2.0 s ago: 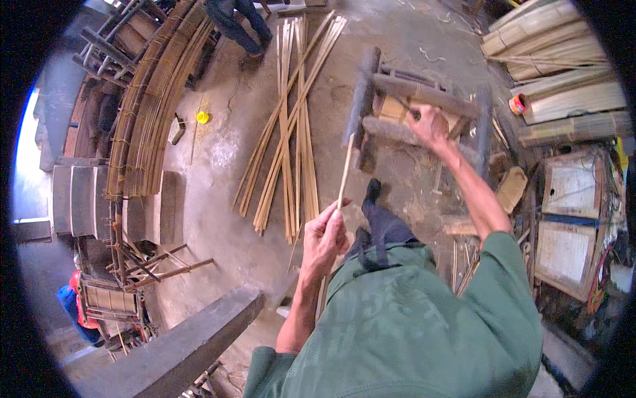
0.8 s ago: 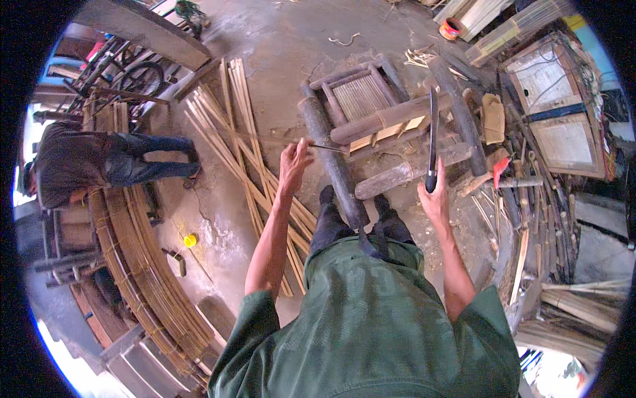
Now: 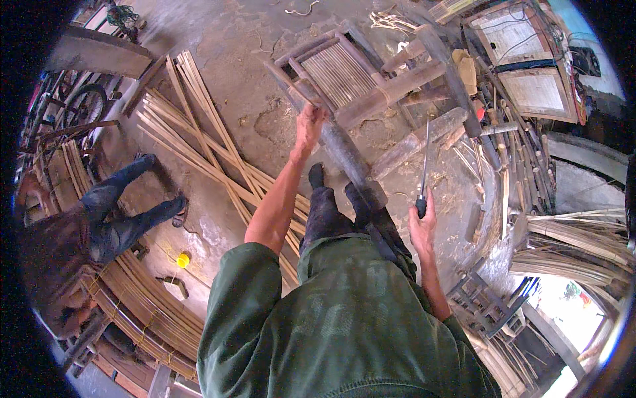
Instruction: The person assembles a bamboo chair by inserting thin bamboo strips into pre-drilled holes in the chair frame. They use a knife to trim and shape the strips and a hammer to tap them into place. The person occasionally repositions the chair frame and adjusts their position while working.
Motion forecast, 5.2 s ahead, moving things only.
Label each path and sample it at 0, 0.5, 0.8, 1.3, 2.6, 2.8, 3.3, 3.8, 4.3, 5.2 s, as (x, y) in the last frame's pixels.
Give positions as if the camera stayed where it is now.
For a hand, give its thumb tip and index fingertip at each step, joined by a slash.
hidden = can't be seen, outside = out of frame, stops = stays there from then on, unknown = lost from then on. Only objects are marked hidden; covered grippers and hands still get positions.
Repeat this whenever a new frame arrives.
large knife with black handle: (425, 169) (418, 126) (398, 132) (402, 120) (409, 125) (553, 200) (428, 156) (400, 127) (423, 106) (471, 149)
thin bamboo strip: (296, 93) (352, 119) (356, 119) (359, 117) (354, 115) (352, 117) (356, 117) (352, 116) (344, 113) (343, 112)
left hand: (323, 111)/(323, 105) (360, 123)/(356, 116) (387, 101)/(382, 108) (384, 107)/(383, 103) (380, 98)/(377, 100) (379, 101)/(376, 103) (382, 102)/(377, 107) (375, 97)/(369, 101) (372, 98)/(367, 105) (370, 98)/(363, 106)
right hand: (413, 209)/(432, 188) (421, 189)/(431, 178) (424, 187)/(429, 178) (420, 178)/(427, 165) (414, 187)/(423, 171) (490, 157)/(496, 150) (426, 178)/(436, 161) (426, 172)/(431, 156) (425, 155)/(437, 144) (430, 154)/(442, 135)

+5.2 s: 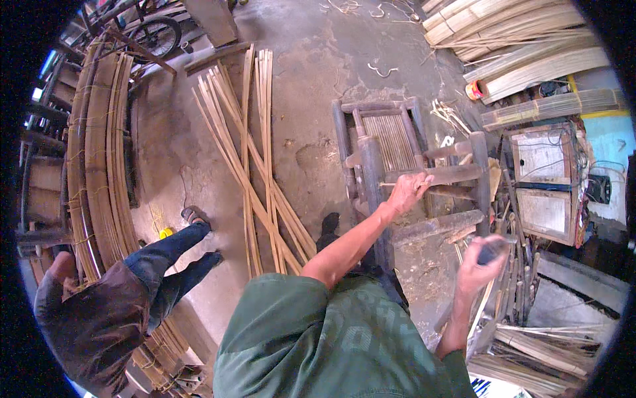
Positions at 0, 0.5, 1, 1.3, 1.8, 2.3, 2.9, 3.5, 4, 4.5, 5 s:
large knife with black handle: (494, 247) (442, 211) (434, 211) (431, 221) (389, 251) (374, 209) (383, 191) (373, 198) (360, 180) (348, 216) (428, 207)
thin bamboo strip: (405, 184) (408, 189) (390, 185) (371, 188) (386, 184) (401, 176) (401, 170) (400, 175) (402, 193) (429, 196) (410, 179)
left hand: (431, 183)/(422, 186) (431, 184)/(420, 188) (405, 189)/(401, 181) (379, 195)/(380, 187) (382, 194)/(391, 191) (399, 186)/(395, 182) (400, 181)/(395, 181) (398, 183)/(395, 182) (394, 205)/(394, 201) (439, 194)/(429, 201) (422, 161)/(424, 169)
right hand: (464, 242)/(477, 231) (435, 251)/(448, 244) (417, 247)/(430, 240) (409, 244)/(414, 244) (373, 243)/(366, 234) (357, 203)/(349, 192) (365, 183)/(359, 179) (352, 183)/(349, 184) (330, 163)/(347, 169) (350, 208)/(348, 222) (416, 195)/(419, 208)

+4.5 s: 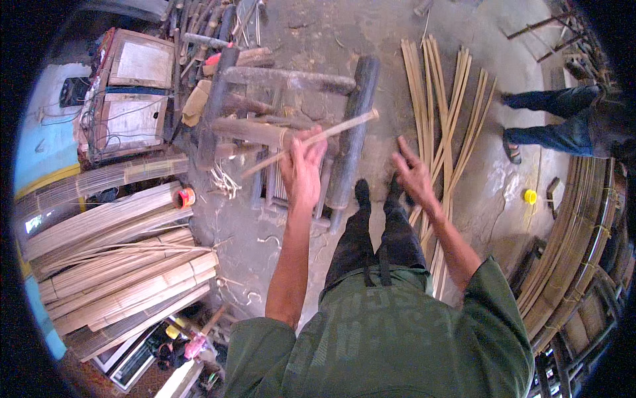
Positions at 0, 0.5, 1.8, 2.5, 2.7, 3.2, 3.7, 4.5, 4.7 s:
large knife with black handle: (400, 149) (318, 132) (284, 124) (285, 138) (284, 92) (274, 110) (329, 127) (428, 68) (431, 70)
thin bamboo strip: (309, 142) (332, 175) (342, 153) (329, 141) (333, 147) (342, 156) (363, 183) (313, 97) (315, 97)
left hand: (296, 141)/(310, 135) (312, 194)/(309, 180) (329, 137)/(341, 130) (322, 132)/(333, 125) (326, 140)/(329, 123) (338, 151)/(334, 128) (356, 151)/(367, 140) (327, 89)/(320, 86) (329, 88)/(323, 84)
right hand: (397, 158)/(401, 141) (332, 156)/(327, 132) (345, 80)/(337, 73) (341, 90)/(331, 84) (340, 70)/(332, 65) (331, 74)/(321, 69) (364, 105)/(359, 101) (456, 105)/(453, 74) (457, 108)/(454, 80)

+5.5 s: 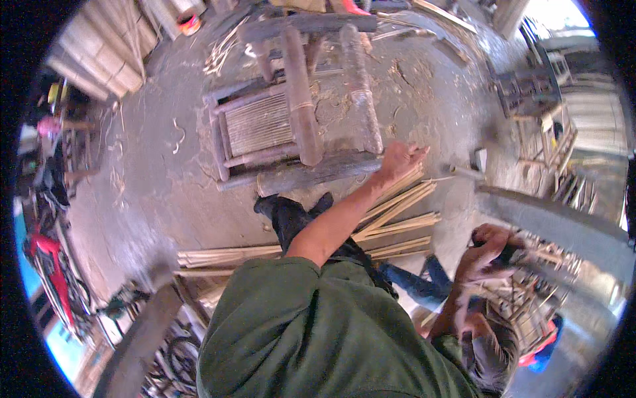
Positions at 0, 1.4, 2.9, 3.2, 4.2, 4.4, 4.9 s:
large knife with black handle: (547, 273) (432, 166) (431, 198) (499, 201) (427, 186) (486, 156) (530, 235)
left hand: (426, 154)/(415, 151) (424, 158)/(416, 154) (421, 161)/(415, 161) (414, 156)/(407, 154) (416, 159)/(408, 160) (409, 158)/(404, 159) (416, 156)/(407, 160)
right hand: (466, 221)/(467, 223) (421, 214)/(433, 207) (437, 213)/(442, 210) (475, 207)/(477, 203) (427, 219)/(433, 214) (450, 202)/(457, 198) (445, 211)/(453, 207)

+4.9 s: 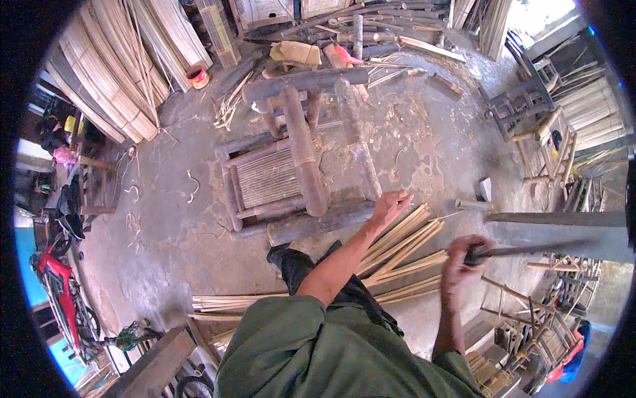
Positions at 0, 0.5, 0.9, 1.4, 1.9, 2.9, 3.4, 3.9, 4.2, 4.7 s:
large knife with black handle: (527, 249) (404, 211) (430, 211) (396, 207) (398, 206) (373, 239) (413, 232) (441, 240) (478, 223) (453, 151)
thin bamboo strip: (397, 202) (383, 201) (381, 199) (377, 197) (365, 193) (386, 193) (402, 190) (363, 181) (367, 222) (432, 190)
left hand: (407, 196)/(400, 201) (396, 196)/(392, 198) (394, 200)/(392, 193) (382, 191)/(379, 195) (359, 184)/(361, 193) (393, 195)/(389, 195) (409, 189)/(404, 188) (357, 165)/(358, 173) (355, 198)/(360, 209) (429, 174)/(434, 186)
right hand: (438, 244)/(445, 239) (410, 250)/(420, 246) (396, 250)/(409, 241) (365, 226)/(369, 225) (365, 223)/(368, 221) (345, 280)/(352, 260) (378, 260)/(385, 247) (407, 255)/(415, 245) (440, 253)/(447, 249) (440, 203)/(443, 204)

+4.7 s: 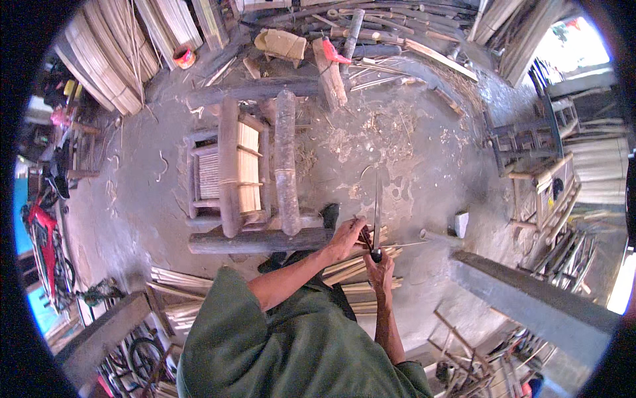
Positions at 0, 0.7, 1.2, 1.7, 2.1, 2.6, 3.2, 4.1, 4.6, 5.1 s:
large knife with black handle: (378, 214) (360, 107) (351, 71) (288, 39) stops
dark bamboo chair frame: (248, 169) (248, 169) (245, 155) (248, 133) (246, 136) (238, 159) (223, 163) (217, 172) (246, 197) (251, 205)
left hand: (363, 220)/(368, 233) (305, 153)/(308, 156) (268, 106)/(263, 121) (265, 101)/(254, 118) (270, 103)/(258, 123) (272, 95)/(261, 119) (203, 95)/(204, 107) (264, 214)/(267, 209) (333, 274)/(327, 259) (312, 275)/(321, 280)
right hand: (367, 254)/(373, 255) (435, 229)/(438, 232) (364, 103)/(371, 106) (301, 54)/(308, 49) (297, 59)/(302, 51) (316, 102)/(322, 121) (242, 77)/(250, 96) (298, 156)/(289, 156) (258, 110)/(235, 96) (267, 120)/(242, 109)

